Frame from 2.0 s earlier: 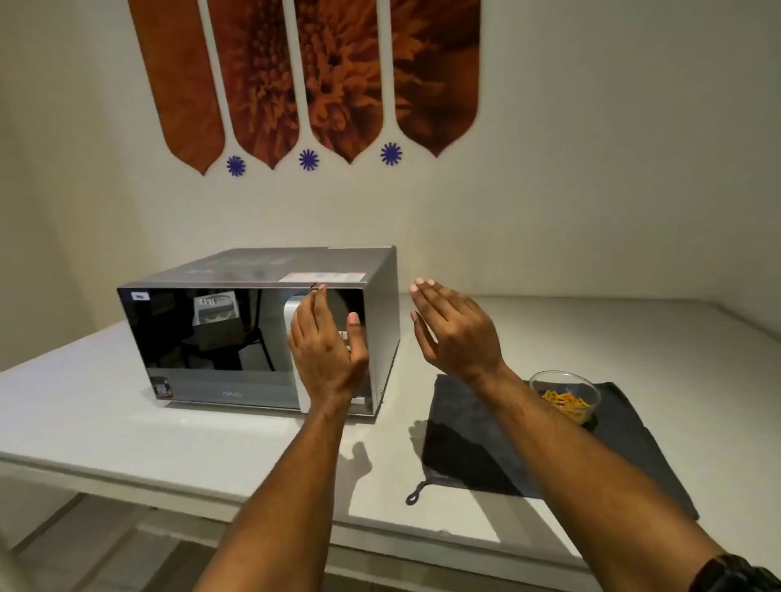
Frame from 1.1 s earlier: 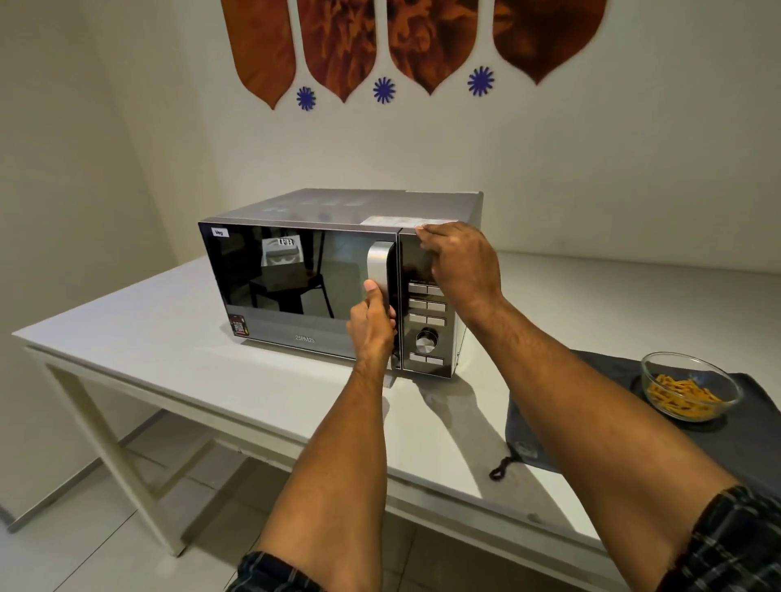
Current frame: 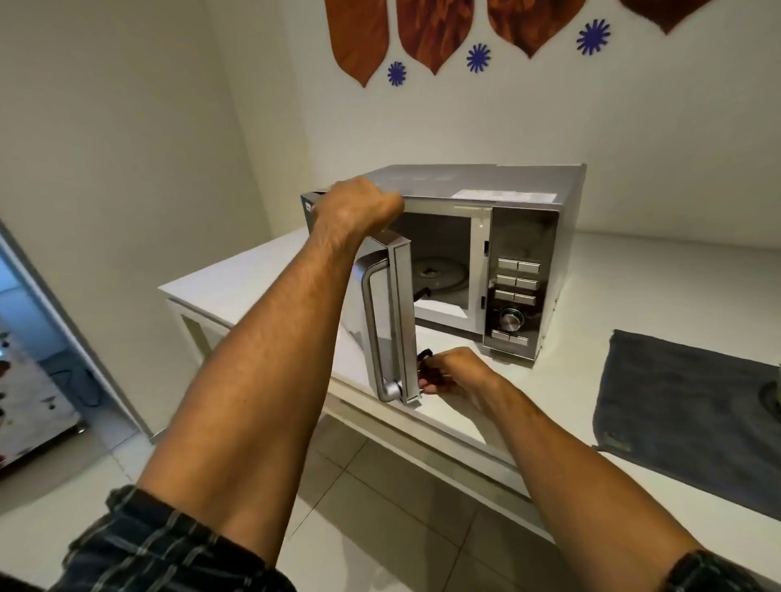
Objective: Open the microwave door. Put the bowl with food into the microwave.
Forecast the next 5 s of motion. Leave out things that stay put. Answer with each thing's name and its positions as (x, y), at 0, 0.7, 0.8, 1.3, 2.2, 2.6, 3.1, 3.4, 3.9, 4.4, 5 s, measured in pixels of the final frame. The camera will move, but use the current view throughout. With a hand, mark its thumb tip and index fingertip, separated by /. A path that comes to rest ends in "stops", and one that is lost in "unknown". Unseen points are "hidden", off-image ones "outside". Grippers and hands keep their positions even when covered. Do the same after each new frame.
black glass microwave door: (360, 293) (298, 305) (294, 304) (256, 291) (236, 298) stops
glass bowl of yellow food: outside outside outside outside outside outside outside outside outside outside (744, 376)
left hand: (389, 205)/(373, 219) (284, 231)/(279, 241) (273, 232)/(268, 235) (234, 250)/(225, 242) (292, 255)/(288, 242) (407, 292)/(414, 302) (584, 329)/(590, 352) (725, 346)/(728, 362) outside outside (705, 330)/(708, 346)
right hand: (427, 366)/(418, 374) (324, 380)/(315, 384) (308, 378)/(296, 382) (254, 362)/(240, 361) (309, 326)/(318, 327) (448, 336)/(459, 321) (658, 362)/(660, 362) outside outside outside outside

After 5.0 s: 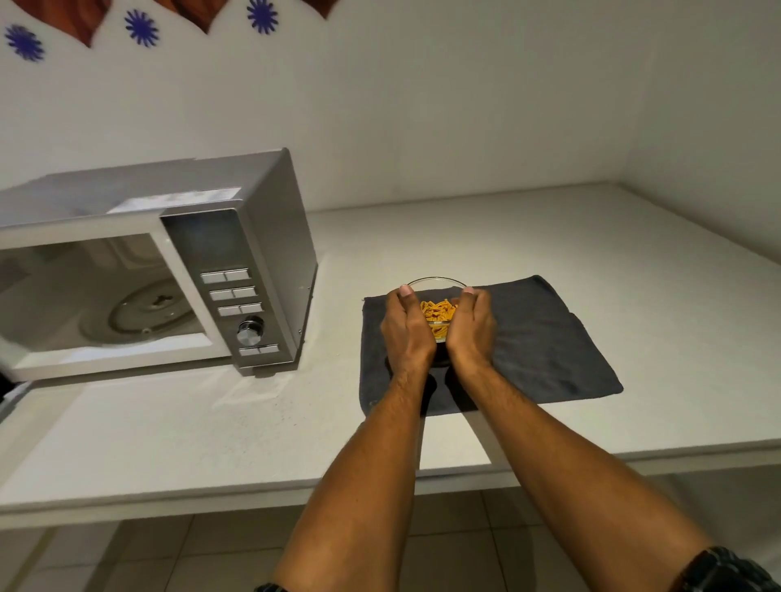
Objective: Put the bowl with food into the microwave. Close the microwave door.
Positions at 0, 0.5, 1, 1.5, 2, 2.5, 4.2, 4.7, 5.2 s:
black glass microwave door: (6, 391) (6, 391) (6, 391) (6, 391) (6, 391) (6, 391) outside outside outside
glass bowl of yellow food: (437, 311) (326, 350) (164, 406) (106, 342) (131, 298) (145, 294) stops
left hand: (401, 286)/(412, 295) (266, 331)/(297, 335) (80, 402)/(134, 388) (12, 331)/(77, 332) (77, 274)/(123, 290) (103, 268)/(135, 275) outside unknown
right hand: (472, 290)/(458, 299) (358, 328)/(350, 323) (195, 378)/(205, 363) (140, 312)/(125, 321) (152, 279)/(144, 298) (170, 266)/(174, 274) outside (26, 536)/outside (107, 345)/(100, 341)

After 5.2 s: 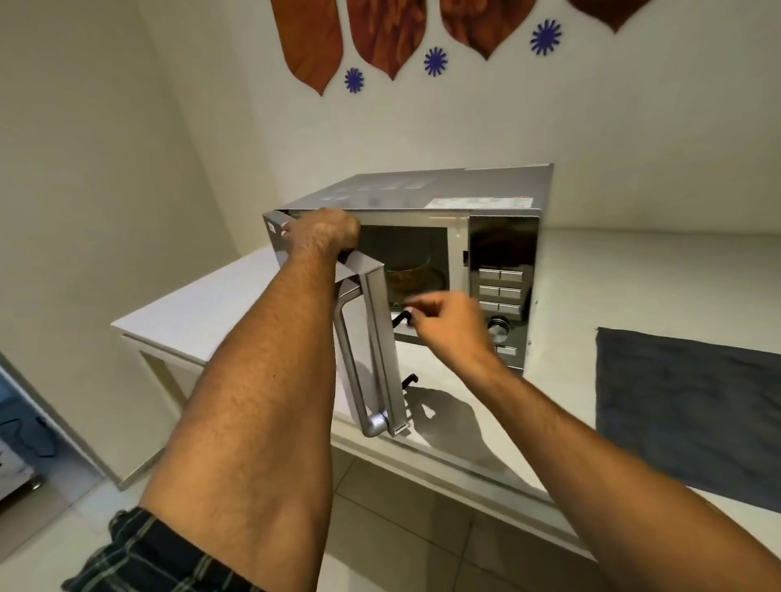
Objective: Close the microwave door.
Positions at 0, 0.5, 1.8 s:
black glass microwave door: (342, 320) (350, 302) (356, 281)
left hand: (342, 233)/(336, 243) (320, 219)/(326, 229) (430, 239)/(460, 262)
right hand: (412, 311)/(404, 306) (395, 254)/(388, 240) (465, 226)/(484, 222)

